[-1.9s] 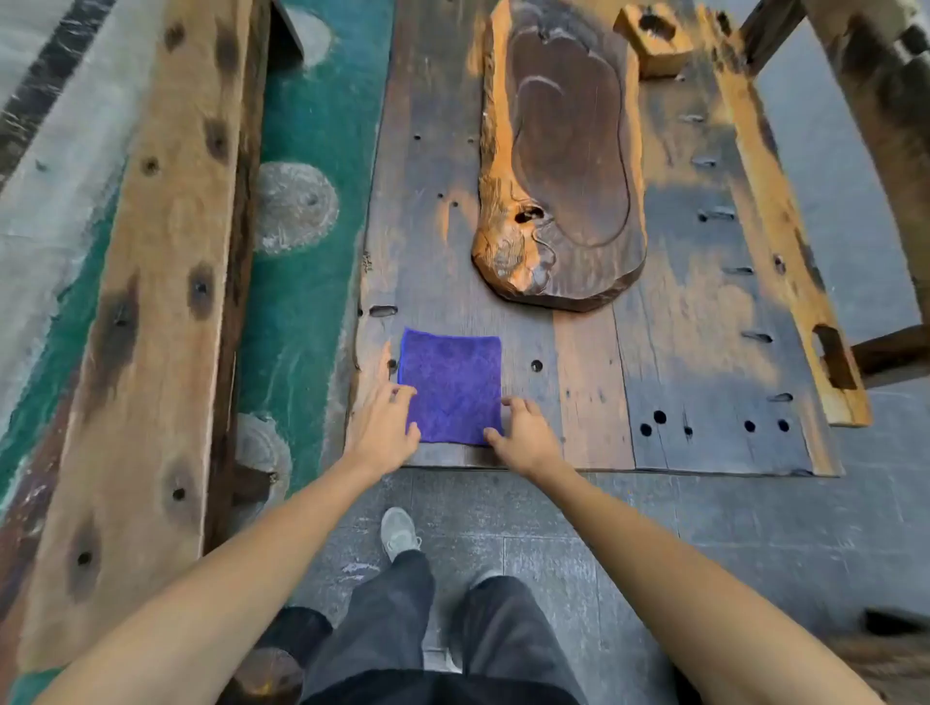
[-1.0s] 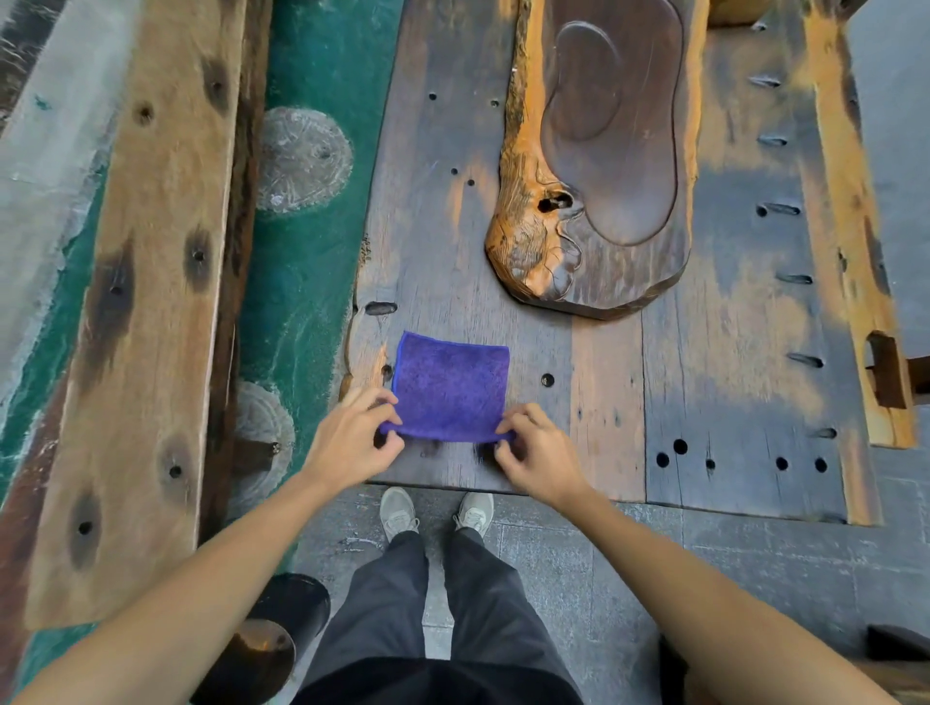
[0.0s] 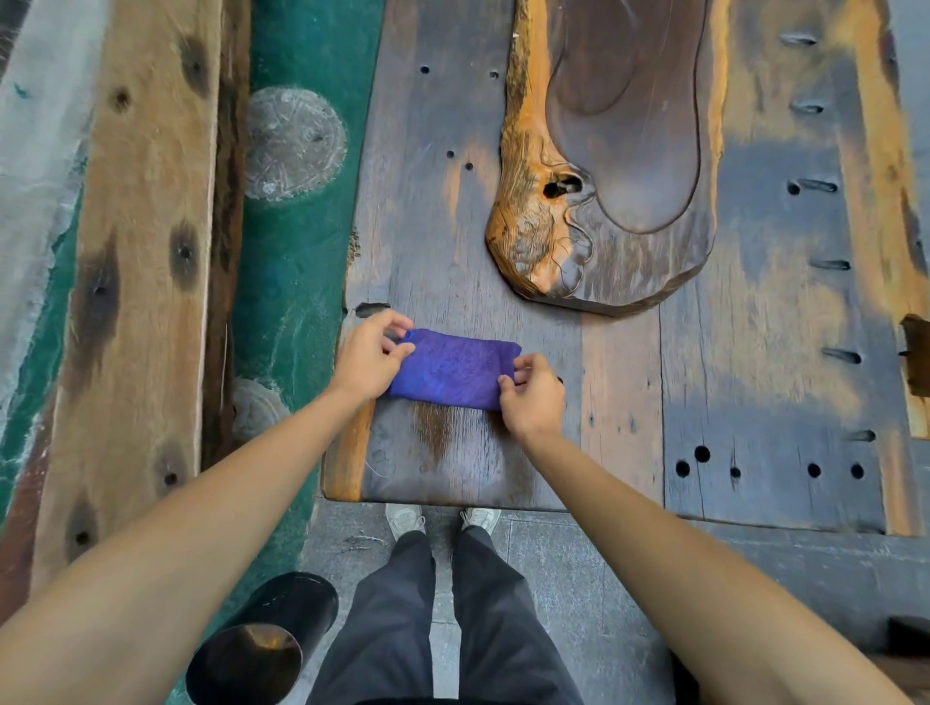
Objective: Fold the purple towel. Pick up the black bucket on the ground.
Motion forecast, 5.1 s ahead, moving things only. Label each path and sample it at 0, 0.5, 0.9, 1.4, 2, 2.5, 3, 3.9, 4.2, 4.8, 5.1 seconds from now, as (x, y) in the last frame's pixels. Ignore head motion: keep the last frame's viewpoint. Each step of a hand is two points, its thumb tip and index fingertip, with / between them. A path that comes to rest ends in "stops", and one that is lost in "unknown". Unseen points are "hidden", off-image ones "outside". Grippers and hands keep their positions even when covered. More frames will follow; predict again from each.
purple towel: (455, 371) (456, 370) (426, 361) (429, 375) (367, 470) outside outside (311, 620) (297, 580) (269, 615) (263, 630)
black bucket: (262, 640) (262, 640) (262, 640) (262, 640) (262, 640) (262, 640) (262, 640) (262, 640) (262, 640) (271, 649) (297, 637)
left hand: (407, 347)/(408, 332) (405, 365)/(392, 350) (387, 364)/(397, 365) (415, 375)/(401, 369) (347, 489)/(342, 466) outside outside (303, 685)/(301, 657) (303, 677)/(305, 656) (243, 695)/(240, 678) (242, 687)/(230, 673)
right hand: (504, 378)/(515, 370) (482, 377)/(502, 375) (410, 392)/(423, 345) (423, 387)/(446, 377) (357, 486)/(371, 455) outside outside (313, 629)/(300, 611) (296, 591)/(285, 577) (273, 622)/(253, 624) (266, 633)/(246, 644)

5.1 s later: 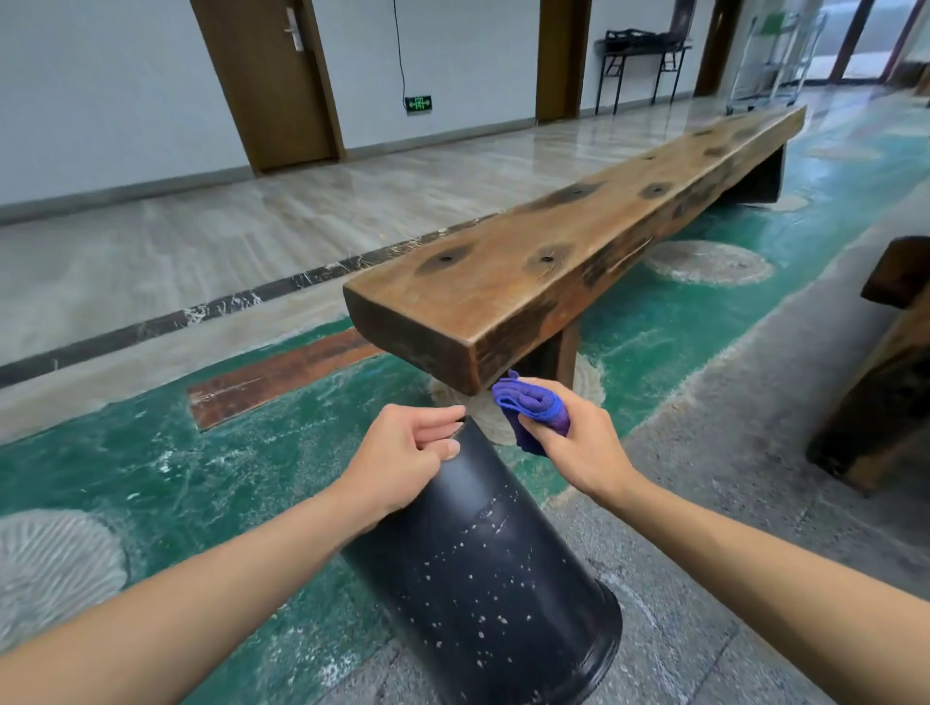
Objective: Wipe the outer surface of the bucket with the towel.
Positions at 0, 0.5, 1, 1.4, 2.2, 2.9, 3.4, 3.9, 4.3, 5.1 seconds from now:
purple towel: (532, 411) (494, 415) (496, 513) (560, 529) (483, 460) (570, 482) (497, 428) (535, 593) (550, 473) (524, 415)
black bucket: (477, 567) (481, 557) (445, 543) (469, 542) (472, 545) (481, 535) (494, 551) (489, 526) (494, 532) (504, 537)
left hand: (448, 447)/(461, 409) (445, 434)/(462, 398) (410, 416)/(431, 394) (452, 417)/(462, 384) (452, 441)/(472, 385) (462, 443)/(486, 388) (480, 410)/(483, 373) (483, 407)/(493, 378) (481, 399)/(497, 379) (477, 406)/(499, 385)
right hand: (530, 420)/(515, 387) (500, 435)/(470, 392) (510, 538)/(465, 504) (570, 537)/(525, 508) (498, 485)/(462, 446) (581, 494)/(543, 458) (508, 451)/(481, 398) (566, 641)/(504, 610) (559, 487)/(526, 453) (522, 432)/(504, 391)

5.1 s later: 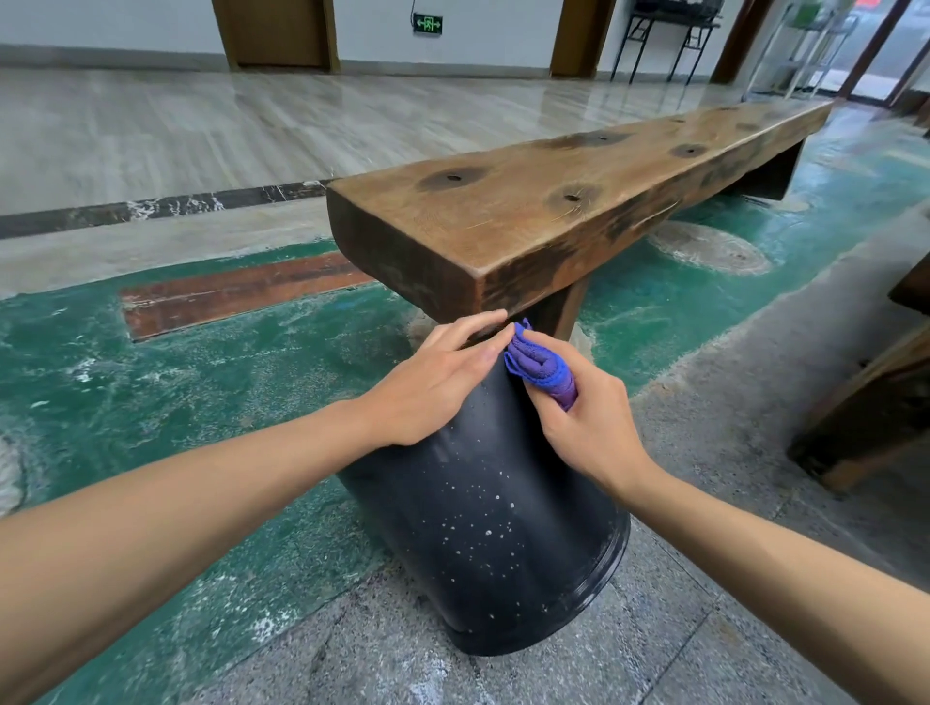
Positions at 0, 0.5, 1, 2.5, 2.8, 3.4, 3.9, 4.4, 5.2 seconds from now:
purple towel: (541, 365) (514, 421) (539, 603) (602, 438) (564, 414) (489, 378) (472, 554) (566, 379) (459, 582)
black bucket: (487, 501) (480, 500) (480, 481) (462, 543) (440, 547) (452, 514) (439, 490) (455, 496) (441, 483)
left hand: (488, 346)/(514, 326) (500, 345)/(524, 331) (487, 357)/(514, 325) (454, 413)/(424, 428) (409, 402)/(384, 424) (431, 361)/(456, 348) (426, 348)/(450, 336) (443, 345)/(467, 337) (407, 339)/(436, 331)
right hand: (534, 386)/(521, 333) (552, 468)/(487, 398) (585, 681)/(512, 640) (608, 443)/(574, 436) (565, 408)/(548, 396) (479, 398)/(477, 345) (481, 612)/(435, 557) (560, 363)/(551, 361) (461, 648)/(416, 591)

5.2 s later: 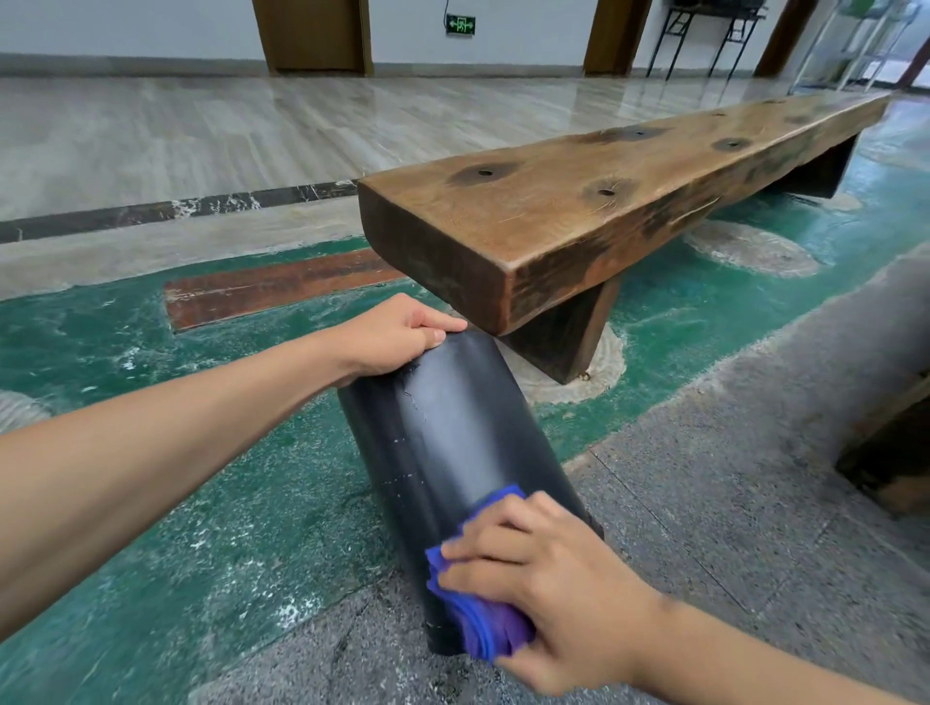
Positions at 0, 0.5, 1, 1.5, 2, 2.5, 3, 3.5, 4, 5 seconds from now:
purple towel: (482, 581) (545, 396) (623, 408) (673, 355) (556, 424) (576, 569) (676, 375) (614, 354) (651, 555) (522, 438)
black bucket: (465, 480) (498, 521) (521, 507) (543, 503) (551, 492) (551, 478) (575, 507) (590, 486) (574, 451) (441, 485)
left hand: (434, 333)/(463, 326) (500, 332)/(517, 323) (478, 351)/(500, 348) (518, 348)/(539, 335) (519, 335)/(527, 320) (519, 336)/(537, 320) (540, 352)/(552, 337) (525, 355)/(532, 340) (529, 350)/(534, 347) (423, 347)/(432, 353)
right hand: (483, 649)/(438, 588) (532, 366)/(505, 348) (622, 373)/(602, 380) (677, 325)/(660, 335) (542, 472)/(514, 407) (567, 593)/(536, 566) (672, 344)/(659, 367) (594, 366)/(594, 324) (644, 620)/(609, 567) (516, 473)/(497, 413)

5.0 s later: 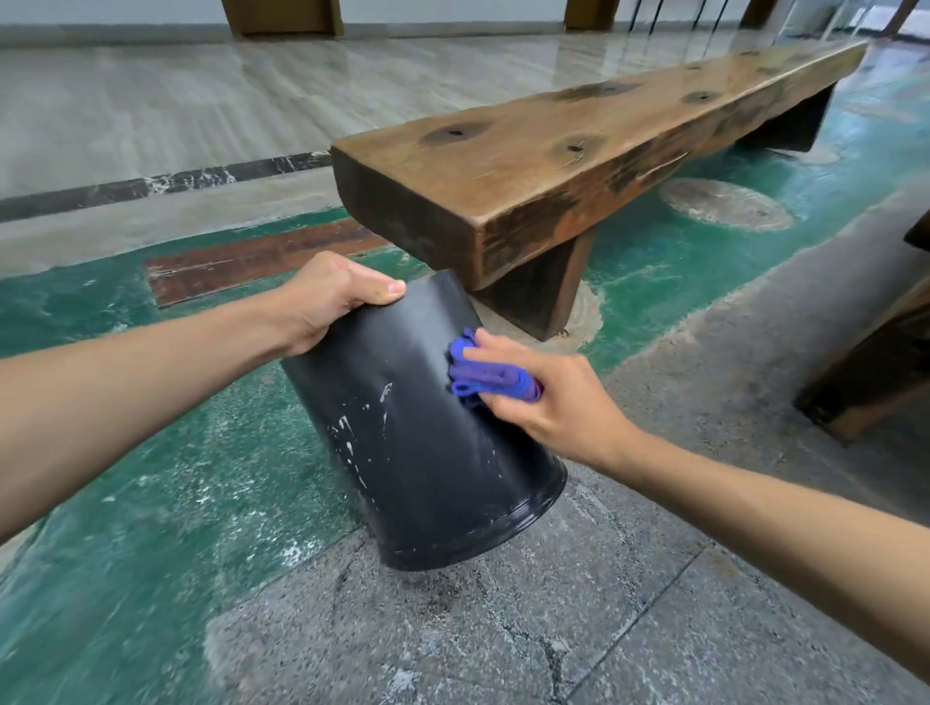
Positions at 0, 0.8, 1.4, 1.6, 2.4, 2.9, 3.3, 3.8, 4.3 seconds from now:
purple towel: (491, 374) (574, 336) (495, 330) (498, 394) (604, 317) (521, 311) (486, 399) (530, 467) (509, 304)
black bucket: (421, 422) (454, 428) (469, 429) (464, 428) (472, 425) (476, 426) (463, 416) (462, 414) (473, 412)
left hand: (398, 298)/(407, 303) (457, 299)/(432, 333) (428, 310)/(447, 331) (441, 311)/(475, 315) (457, 333)/(487, 287) (458, 322)/(489, 283) (455, 322)/(481, 282) (454, 343)/(479, 285) (420, 324)/(445, 281)
right hand: (487, 405)/(468, 352) (572, 309)/(560, 318) (478, 353)/(474, 311) (472, 436)/(455, 383) (599, 304)/(588, 291) (498, 327)/(508, 276) (481, 452)/(447, 397) (560, 509)/(502, 472) (505, 322)/(498, 276)

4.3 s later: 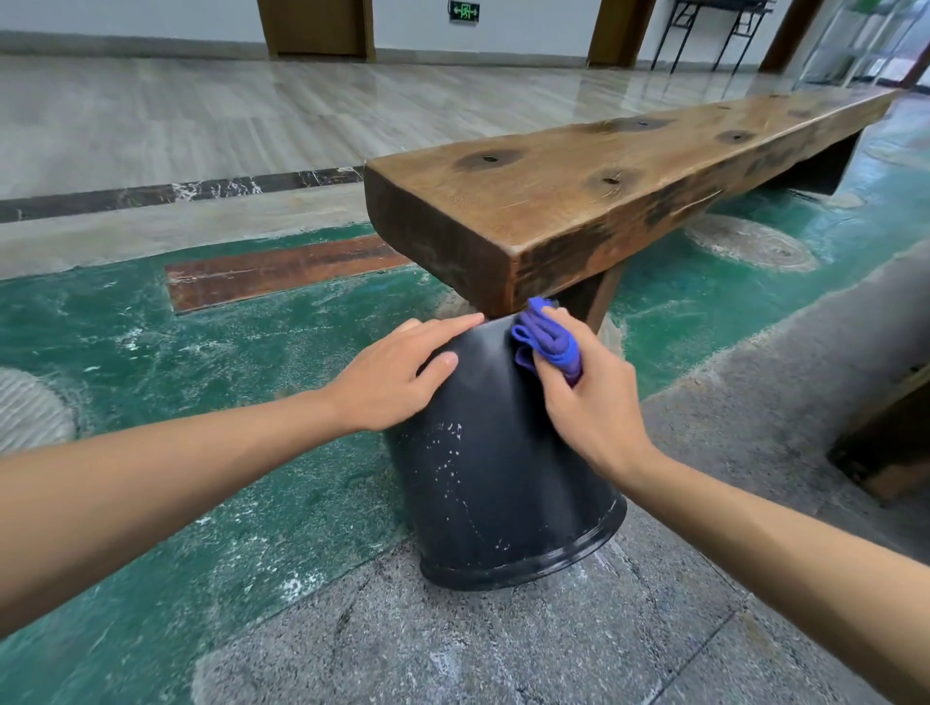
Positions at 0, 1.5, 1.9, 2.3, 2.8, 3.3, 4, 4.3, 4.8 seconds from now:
purple towel: (546, 340) (575, 401) (546, 386) (486, 410) (536, 605) (537, 371) (470, 512) (522, 644) (563, 468)
black bucket: (501, 454) (465, 531) (457, 516) (462, 504) (452, 496) (481, 514) (454, 506) (462, 501) (479, 499)
left hand: (450, 355)/(478, 312) (501, 363)/(494, 373) (460, 324)/(497, 323) (478, 294)/(500, 333) (466, 290)/(499, 331) (513, 261)/(523, 315) (483, 271)/(507, 362) (483, 279)/(507, 364) (515, 298)/(503, 354)
right hand: (541, 359)/(536, 310) (565, 388)/(559, 362) (534, 376)/(523, 355) (472, 433)/(462, 387) (529, 619)/(496, 570) (526, 374)/(521, 331) (467, 575)/(423, 516) (513, 698)/(471, 635) (556, 473)/(534, 433)

